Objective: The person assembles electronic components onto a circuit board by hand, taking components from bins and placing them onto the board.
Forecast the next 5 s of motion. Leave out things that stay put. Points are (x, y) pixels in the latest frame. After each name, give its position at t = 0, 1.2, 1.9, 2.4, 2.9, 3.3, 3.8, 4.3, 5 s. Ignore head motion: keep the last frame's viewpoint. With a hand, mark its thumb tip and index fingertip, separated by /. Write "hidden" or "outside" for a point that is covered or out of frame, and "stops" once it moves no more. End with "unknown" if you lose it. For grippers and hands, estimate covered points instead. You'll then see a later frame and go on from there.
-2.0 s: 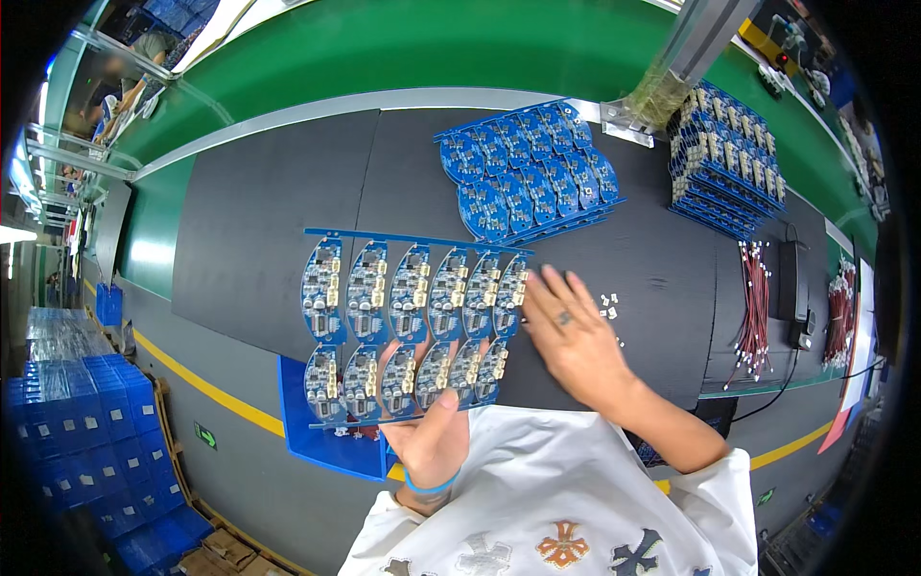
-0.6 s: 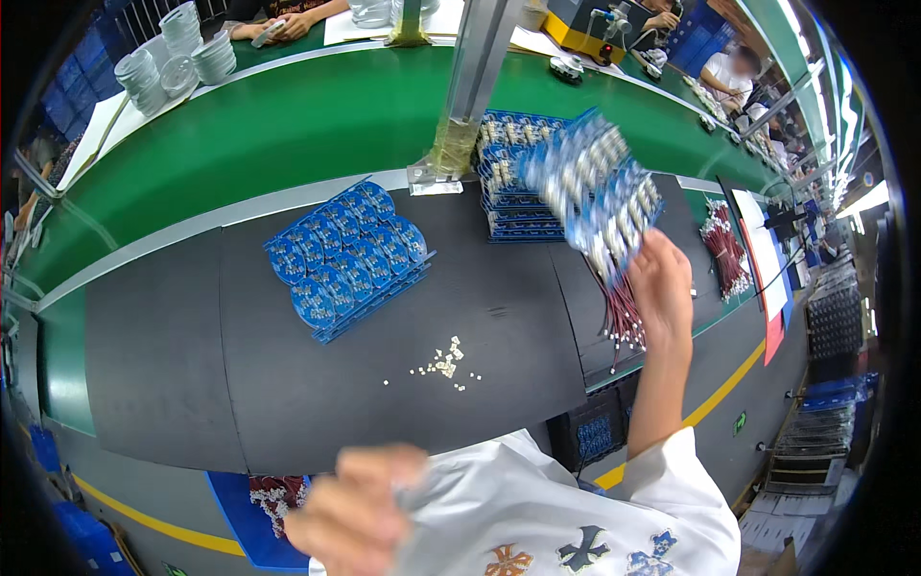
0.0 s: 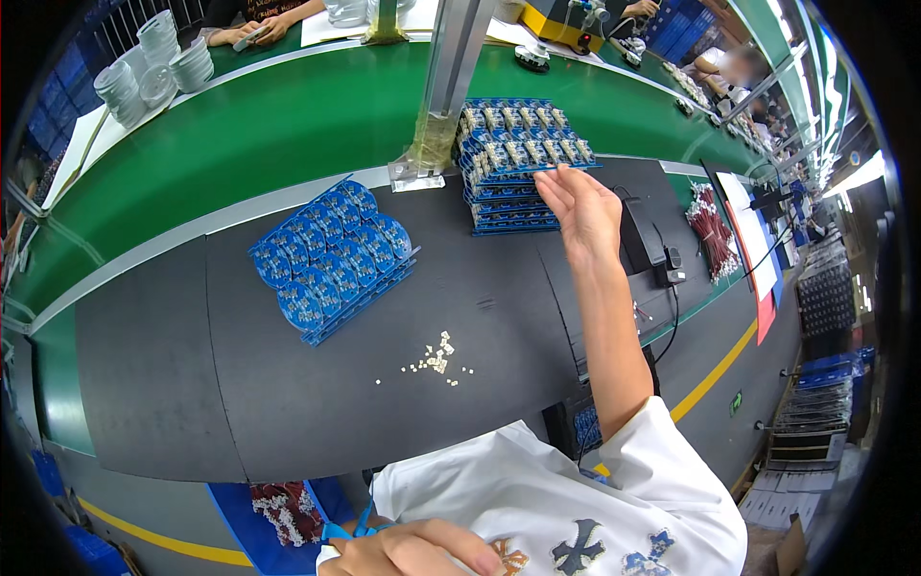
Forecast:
blue circuit board panel: (332, 256) (320, 315) (355, 419) (336, 398) (364, 410) (361, 404) (338, 399) (349, 415) (353, 415)
left hand: outside (368, 389)/(279, 366) (387, 442)/(330, 417) (388, 432)/(343, 405) (381, 426)/(346, 417) (389, 421)/(364, 401) (375, 423)/(329, 397) (383, 432)/(358, 412) (382, 439)/(352, 414)
right hand: (566, 164)/(559, 169) (386, 393)/(393, 339) (407, 411)/(417, 412) (405, 407)/(412, 399) (409, 399)/(413, 397) (391, 415)/(394, 405) (408, 389)/(412, 381) (386, 433)/(386, 430) (378, 454)/(374, 446)

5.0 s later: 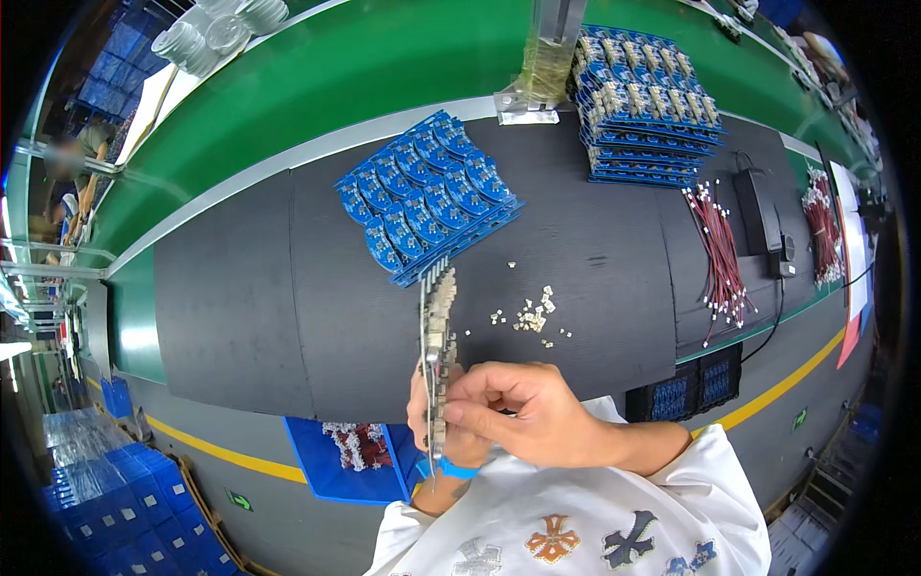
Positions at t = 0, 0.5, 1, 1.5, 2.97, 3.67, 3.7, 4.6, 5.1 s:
blue circuit board panel: (436, 363) (437, 349) (427, 358) (393, 358) (452, 376) (418, 369) (418, 367) (464, 364) (420, 353)
left hand: (461, 396)/(434, 364) (459, 370)/(433, 354) (445, 377)/(381, 351) (419, 387)/(376, 357) (457, 380)/(446, 377) (446, 373)/(426, 367) (440, 371)/(416, 367) (461, 379)/(452, 360) (437, 370)/(410, 360)
right hand: (453, 419)/(451, 410) (486, 383)/(486, 363) (450, 448)/(450, 440) (507, 323)/(510, 323) (486, 333)/(481, 334) (501, 332)/(496, 335) (503, 331)/(500, 332) (519, 341)/(507, 336) (519, 343)/(508, 349)

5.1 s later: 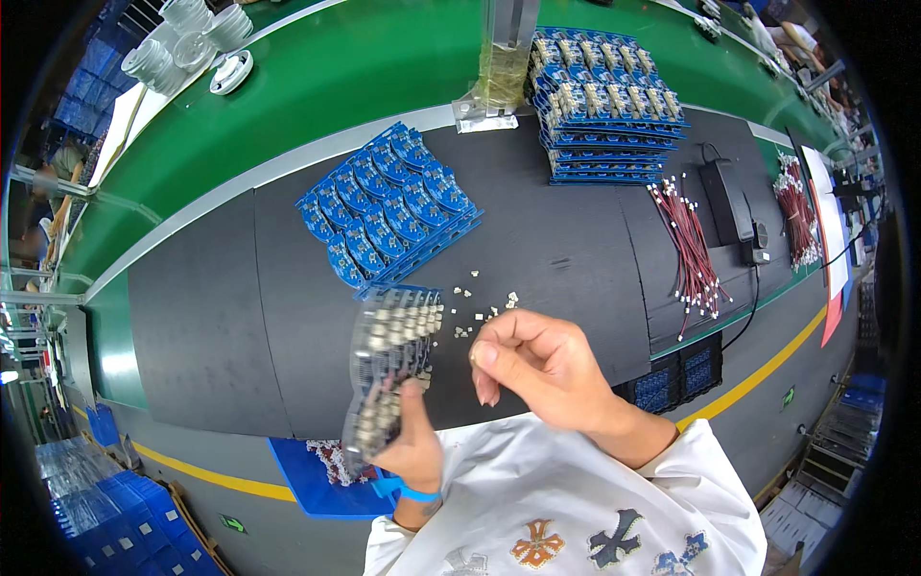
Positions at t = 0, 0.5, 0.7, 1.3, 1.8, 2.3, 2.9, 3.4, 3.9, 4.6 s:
blue circuit board panel: (391, 367) (387, 365) (380, 362) (404, 379) (408, 376) (409, 372) (414, 367) (412, 363) (418, 359) (418, 354)
left hand: (409, 383)/(382, 374) (411, 421)/(356, 373) (428, 423)/(360, 367) (438, 414)/(417, 391) (444, 408)/(413, 385) (440, 402)/(404, 376) (439, 405)/(420, 371) (437, 398)/(408, 362) (439, 395)/(414, 361) (439, 383)/(418, 349)
right hand: (484, 354)/(475, 359) (521, 310)/(537, 330) (507, 338)/(513, 355) (477, 363)/(478, 349) (468, 361)/(472, 347) (471, 355)/(473, 343) (462, 364)/(464, 349) (455, 366)/(455, 348) (449, 364)/(447, 344) (449, 379)/(445, 357)

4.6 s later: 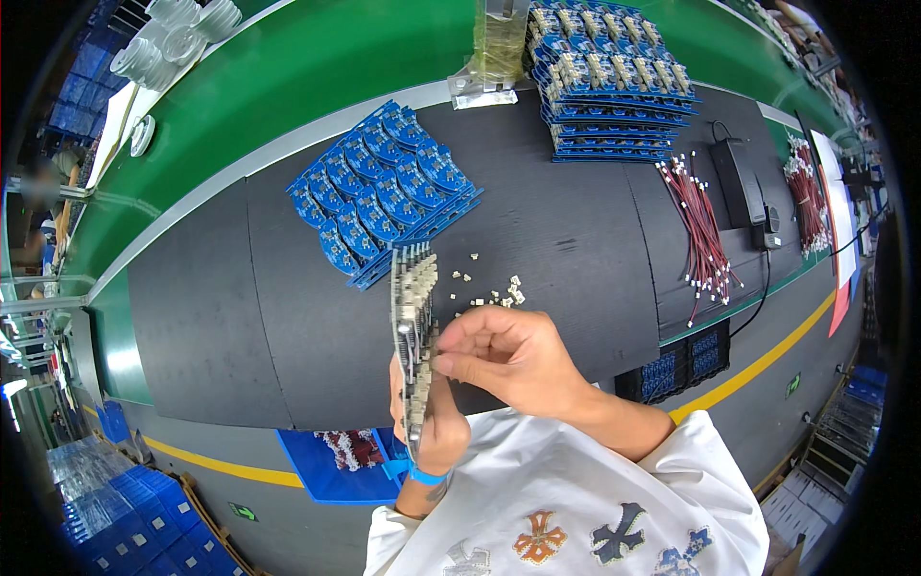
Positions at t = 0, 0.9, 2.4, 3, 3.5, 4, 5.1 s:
blue circuit board panel: (414, 343) (416, 337) (436, 337) (375, 358) (409, 383) (405, 378) (415, 386)
left hand: (437, 372)/(413, 338) (429, 371)/(412, 335) (444, 364)/(423, 325) (417, 401)/(355, 369) (425, 410)/(386, 394) (418, 406)/(381, 387) (428, 400)/(396, 386)
right hand: (446, 370)/(440, 346) (445, 368)/(435, 343) (461, 377)/(453, 350) (473, 309)/(481, 296) (461, 313)/(465, 295) (462, 306)/(465, 286) (452, 322)/(453, 305)

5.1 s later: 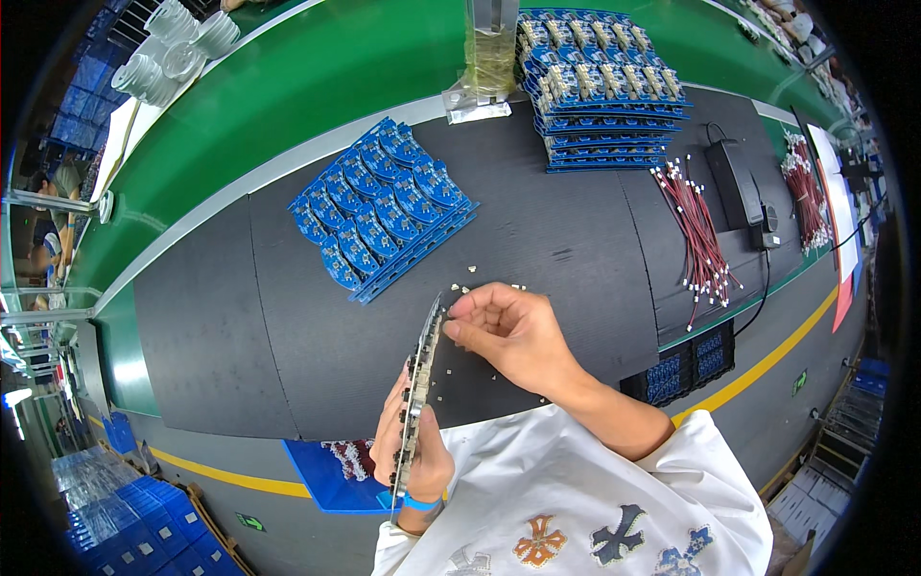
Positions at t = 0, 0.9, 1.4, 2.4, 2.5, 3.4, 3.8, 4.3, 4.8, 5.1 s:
blue circuit board panel: (417, 396) (413, 389) (418, 387) (423, 387) (418, 387) (421, 383) (435, 379) (436, 378) (439, 379) (452, 382)
left hand: (430, 410)/(399, 396) (417, 406)/(404, 397) (424, 405)/(405, 390) (423, 401)/(407, 387) (421, 401)/(404, 389) (420, 397)/(409, 390) (428, 393)/(417, 384) (427, 400)/(421, 380) (427, 398)/(422, 374) (432, 397)/(432, 382)
right hand: (451, 333)/(453, 317) (457, 328)/(458, 311) (452, 331)/(451, 312) (449, 340)/(446, 317) (450, 339)/(448, 314) (455, 341)/(450, 312) (460, 336)/(457, 308) (469, 342)/(460, 319) (474, 334)/(463, 306) (496, 334)/(485, 311)

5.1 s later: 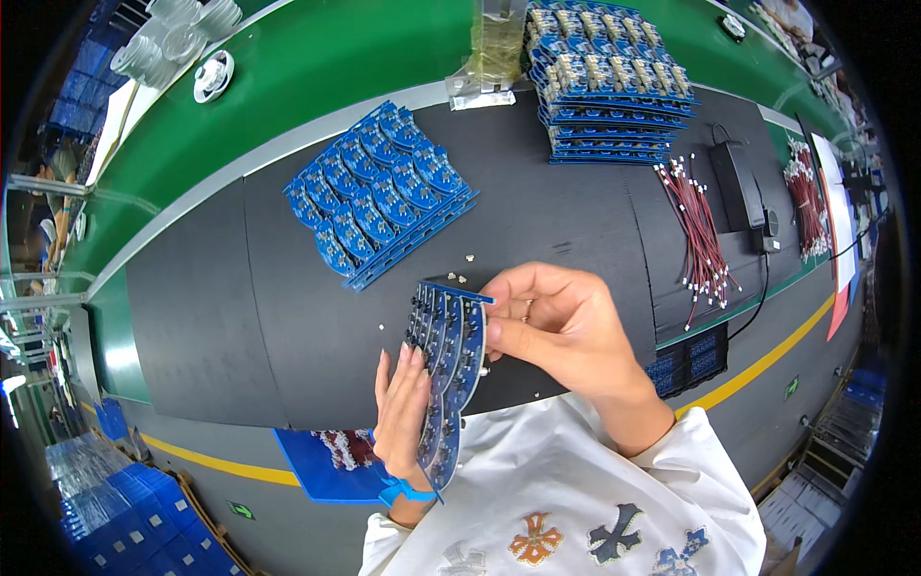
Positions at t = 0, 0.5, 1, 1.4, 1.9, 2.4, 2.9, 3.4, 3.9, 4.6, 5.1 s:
blue circuit board panel: (448, 374) (331, 399) (321, 404) (307, 401) (346, 383) (474, 374) (665, 46) (604, 55) (590, 49) stops
blue circuit board panel: (378, 192) (378, 192) (378, 192) (378, 192) (378, 192) (378, 192) (378, 192) (378, 192) (378, 192) (307, 204) (342, 333)
pile of small white caps: hidden (489, 309) (455, 321) (455, 326) (455, 333) (455, 333) (455, 333) (455, 333) (455, 333) (455, 333) hidden
left hand: (426, 389)/(426, 374) (355, 420)/(308, 415) (345, 424)/(298, 421) (336, 429)/(296, 414) (381, 430)/(338, 391) (452, 425)/(444, 377) (680, 451)/(730, 426) (756, 545)/(747, 502) (730, 557)/(746, 502) (381, 314)/(294, 302) (390, 411)/(335, 359)
right hand: (494, 326)/(484, 302) (528, 353)/(520, 311) (470, 372)/(440, 293) (439, 376)/(419, 352) (509, 357)/(483, 272) (525, 327)/(508, 270) (745, 114)/(734, 106) (682, 74)/(673, 76) (501, 171)/(511, 164) (372, 271)/(384, 225) (435, 352)/(422, 322)

